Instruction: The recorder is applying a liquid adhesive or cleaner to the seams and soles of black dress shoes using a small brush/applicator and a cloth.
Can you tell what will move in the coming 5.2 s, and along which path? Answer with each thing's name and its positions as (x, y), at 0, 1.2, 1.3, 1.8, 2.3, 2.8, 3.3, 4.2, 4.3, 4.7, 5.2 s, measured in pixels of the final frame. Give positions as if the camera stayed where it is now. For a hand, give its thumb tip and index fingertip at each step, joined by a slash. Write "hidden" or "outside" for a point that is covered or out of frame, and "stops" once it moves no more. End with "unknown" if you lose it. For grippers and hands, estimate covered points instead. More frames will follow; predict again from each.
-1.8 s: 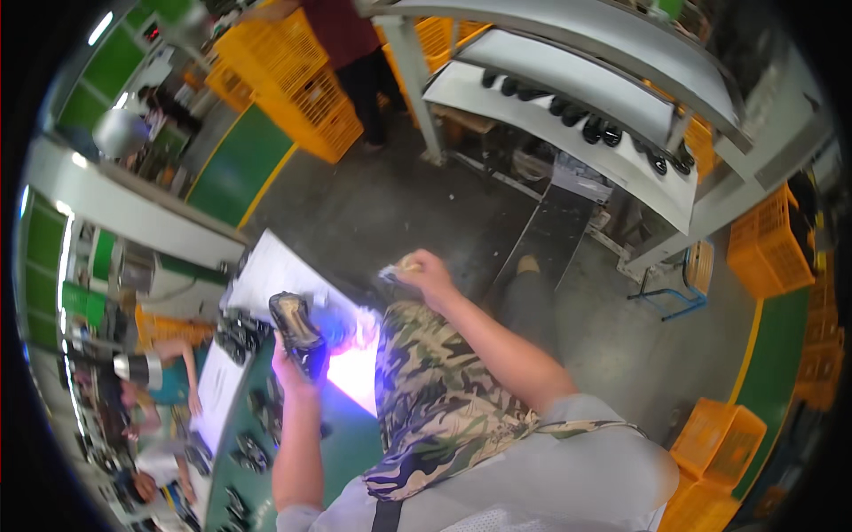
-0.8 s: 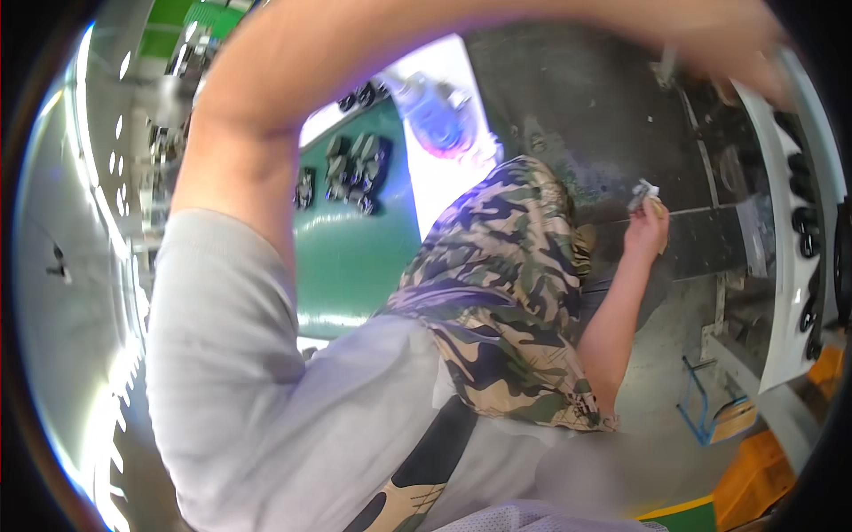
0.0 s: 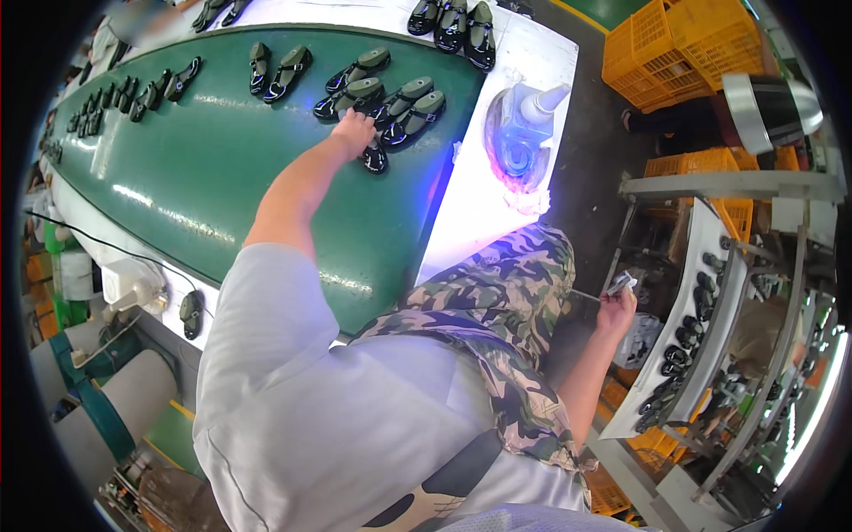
small brush with white cloth: (620, 285) (614, 274) (614, 275) (622, 269) (579, 196) (586, 228) (589, 204) (565, 155) (560, 161) (553, 159) (555, 145)
glossy black dress shoe: (371, 149) (321, 96) stops
glossy black dress shoe: (413, 118) (434, 116) (432, 115) (369, 126) (331, 161) (344, 159) (461, 153) (526, 192) (528, 187) (512, 161) (498, 135)
glossy black dress shoe: (401, 101) (404, 97) (401, 95) (352, 109) (298, 156) (405, 243) stops
left hand: (354, 146)/(365, 130) (437, 121)/(443, 86) (432, 120)/(441, 89) (360, 157)/(377, 145) (343, 169)/(319, 146) (355, 162)/(334, 159) (464, 176)/(467, 148) (510, 160)/(532, 140) (509, 156)/(531, 136) (488, 136)/(514, 114) (462, 115)/(490, 91)
right hand: (627, 290)/(628, 287) (619, 278)/(622, 278) (620, 279)/(623, 279) (628, 273)/(631, 272) (590, 199)/(592, 199) (592, 229)/(595, 233) (588, 207)/(595, 208) (559, 162)/(567, 150) (558, 168)/(563, 156) (550, 164)/(562, 156) (553, 149)/(568, 141)

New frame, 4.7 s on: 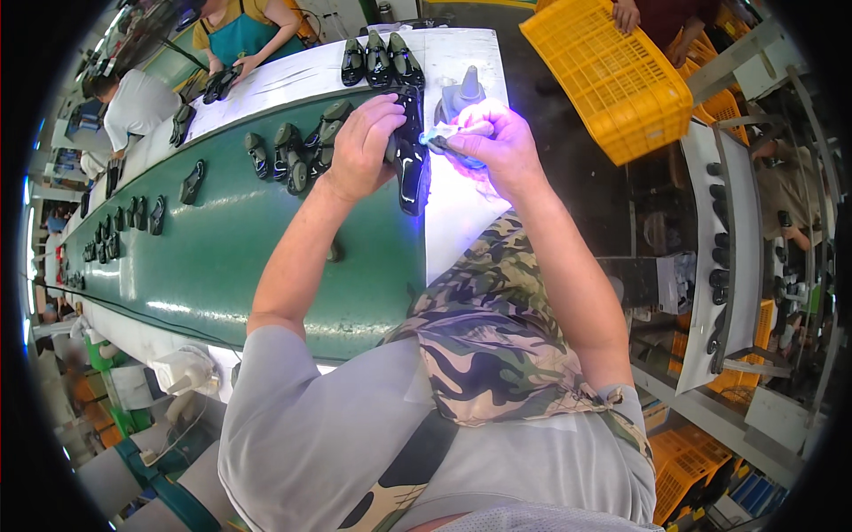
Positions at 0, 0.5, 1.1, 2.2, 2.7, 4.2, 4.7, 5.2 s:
small brush with white cloth: (453, 133) (446, 121) (472, 109) (465, 153) (465, 163) (606, 246) (610, 247) (603, 246)
glossy black dress shoe: (410, 150) (400, 137) (420, 172) (419, 150) (417, 162) (769, 225) (763, 234) (755, 244)
glossy black dress shoe: (333, 249) (333, 249) (333, 249) (333, 249) (333, 249) (333, 249) (333, 249) (351, 229)
left hand: (402, 142)/(401, 116) (380, 136)/(385, 108) (409, 206)/(422, 166) (411, 138)/(423, 140) (397, 143)/(418, 144) (759, 229)/(770, 195) (646, 208)/(647, 189) (368, 224)/(353, 238)
right hand: (452, 139)/(460, 127) (446, 125)/(455, 112) (472, 117)/(485, 109) (462, 158)/(480, 151) (465, 168)/(487, 161) (605, 244)/(606, 247) (611, 246)/(613, 248) (608, 245)/(607, 244)

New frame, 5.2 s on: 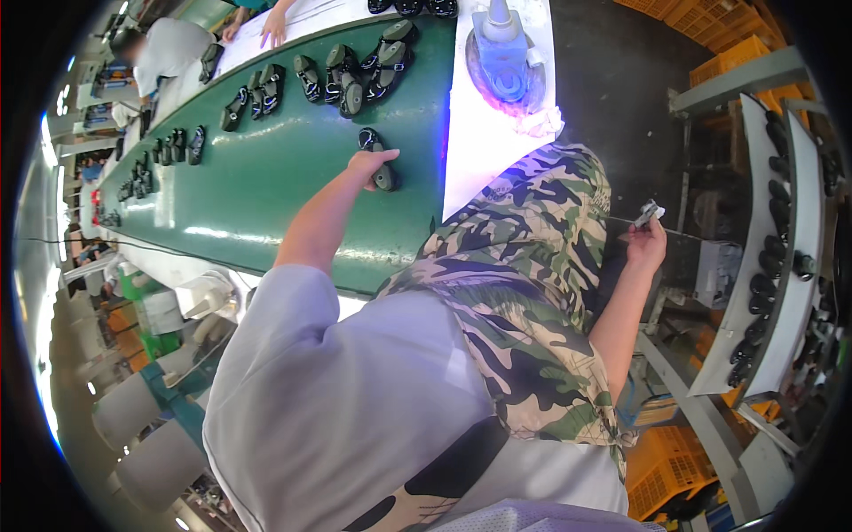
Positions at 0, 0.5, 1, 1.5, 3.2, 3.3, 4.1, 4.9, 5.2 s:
small brush with white cloth: (648, 214) (574, 92) (503, 22) (499, 39) (491, 90) (492, 90) (517, 107) (564, 107) (668, 191)
glossy black dress shoe: (377, 158) (384, 99) (420, 93) (444, 75) (446, 89) (446, 89) (460, 111) (480, 98) (681, 91)
left hand: (393, 154)/(378, 168) (396, 118)/(397, 92) (420, 74)/(419, 45) (435, 60)/(441, 28) (438, 91)/(452, 87) (439, 90)/(454, 87) (447, 86)/(476, 94) (464, 78)/(507, 96) (688, 77)/(696, 78)
right hand: (654, 215)/(653, 213) (573, 91)/(583, 91) (506, 24)/(530, 25) (502, 44)/(514, 34) (487, 96)/(510, 91) (488, 97)/(511, 92) (514, 116)/(541, 110) (555, 111)/(576, 115) (662, 192)/(666, 196)

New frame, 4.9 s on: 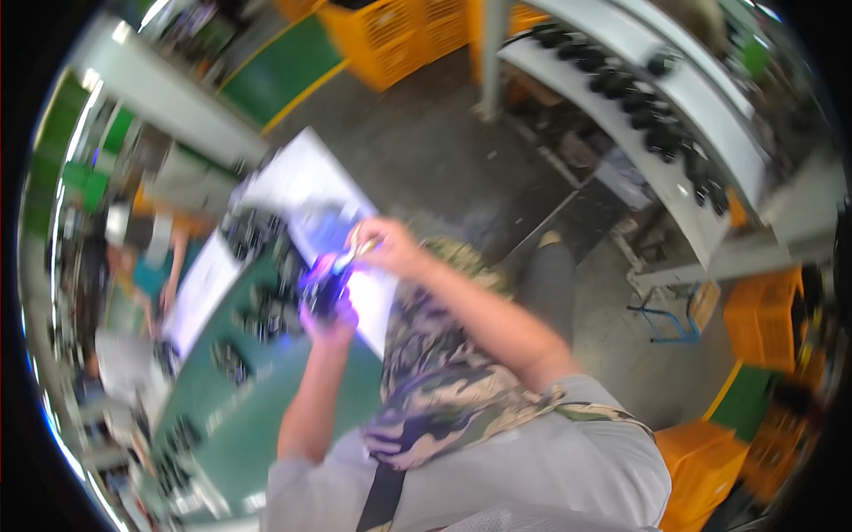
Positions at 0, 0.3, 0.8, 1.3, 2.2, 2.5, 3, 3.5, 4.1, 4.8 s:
small brush with white cloth: (358, 250) (487, 207) (526, 225) (529, 223) (521, 202) (534, 205) (456, 183) (361, 233) (355, 242) (341, 222)
glossy black dress shoe: (207, 356) (207, 356) (207, 356) (207, 356) (263, 325) (261, 331) (259, 340) stops
glossy black dress shoe: (326, 283) (380, 176) (726, 69) hidden hidden hidden hidden hidden hidden hidden
glossy black dress shoe: (289, 278) (289, 278) (289, 278) (289, 278) (289, 278) (289, 278) (292, 300) (304, 382) (325, 386) (274, 322)
glossy black dress shoe: (271, 265) (271, 265) (271, 265) (271, 265) (271, 265) (271, 265) (291, 273) (291, 370) stops
glossy black dress shoe: (262, 307) (262, 307) (262, 307) (262, 307) (253, 313) (239, 332) (241, 335) (241, 335) (241, 335) hidden
glossy black dress shoe: (247, 323) (247, 323) (247, 323) (247, 323) (249, 323) (227, 336) (229, 340) (229, 340) (229, 340) hidden
left hand: (306, 282)/(339, 267) (360, 174)/(383, 150) (721, 87)/(708, 43) (525, 217)/(520, 181) (279, 311)/(266, 300) (271, 313)/(253, 295) (312, 278)/(298, 254) (336, 392)/(329, 370) (350, 398)/(326, 388) (308, 295)/(285, 283)
right hand: (356, 258)/(369, 247) (483, 213)/(490, 211) (524, 228)/(530, 227) (531, 222)/(534, 216) (527, 198)/(528, 193) (534, 198)/(536, 194) (459, 179)/(464, 174) (360, 233)/(364, 227) (355, 243)/(355, 240) (340, 226)/(349, 216)

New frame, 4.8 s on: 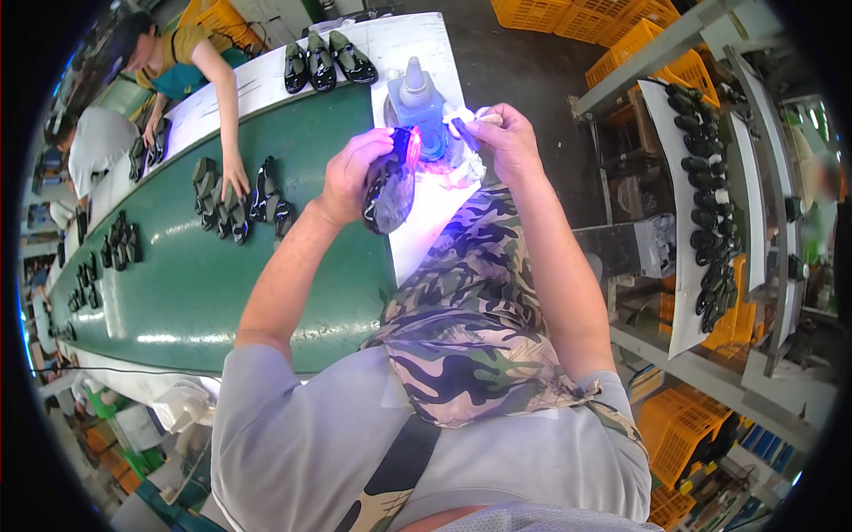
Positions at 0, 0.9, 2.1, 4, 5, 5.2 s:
small brush with white cloth: (473, 122) (490, 133) (496, 162) (588, 229) (562, 181) (501, 132)
glossy black dress shoe: (390, 184) (454, 162) (461, 151) hidden hidden hidden
glossy black dress shoe: (282, 217) (282, 217) (282, 217) hidden (324, 207) (322, 158)
left hand: (392, 170)/(385, 143) (426, 153)/(441, 121) (440, 149)/(450, 135) unknown
right hand: (470, 125)/(483, 123) (489, 140)/(506, 133) (495, 170)/(514, 164) (587, 231)/(589, 237) (565, 175)/(564, 176) (507, 132)/(514, 130)

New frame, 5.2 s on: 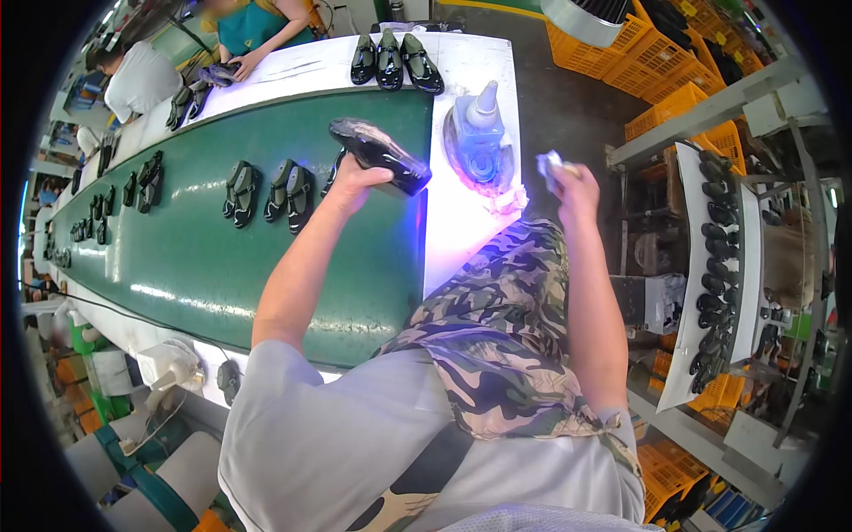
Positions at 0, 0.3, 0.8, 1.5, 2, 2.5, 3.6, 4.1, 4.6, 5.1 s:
small brush with white cloth: (551, 168) (493, 113) (502, 126) (510, 121) (486, 148) (495, 184) (596, 203) (600, 265) (608, 274) (599, 277)
glossy black dress shoe: (381, 156) (415, 170) (453, 168) (449, 171) (445, 167) (438, 158) (581, 134) hidden hidden hidden
left hand: (392, 173)/(391, 148) (421, 161)/(419, 128) (454, 154)/(463, 125) (441, 201)/(445, 169) (444, 186)/(455, 168) (441, 162)/(450, 154) (581, 165)/(581, 118) unknown
right hand: (557, 168)/(563, 168) (495, 116)/(507, 114) (505, 129)/(512, 120) (509, 124)/(521, 122) (488, 153)/(503, 152) (493, 190)/(509, 184) (596, 205)/(599, 206) (603, 265)/(603, 268) (607, 270)/(609, 274) (606, 275)/(604, 274)

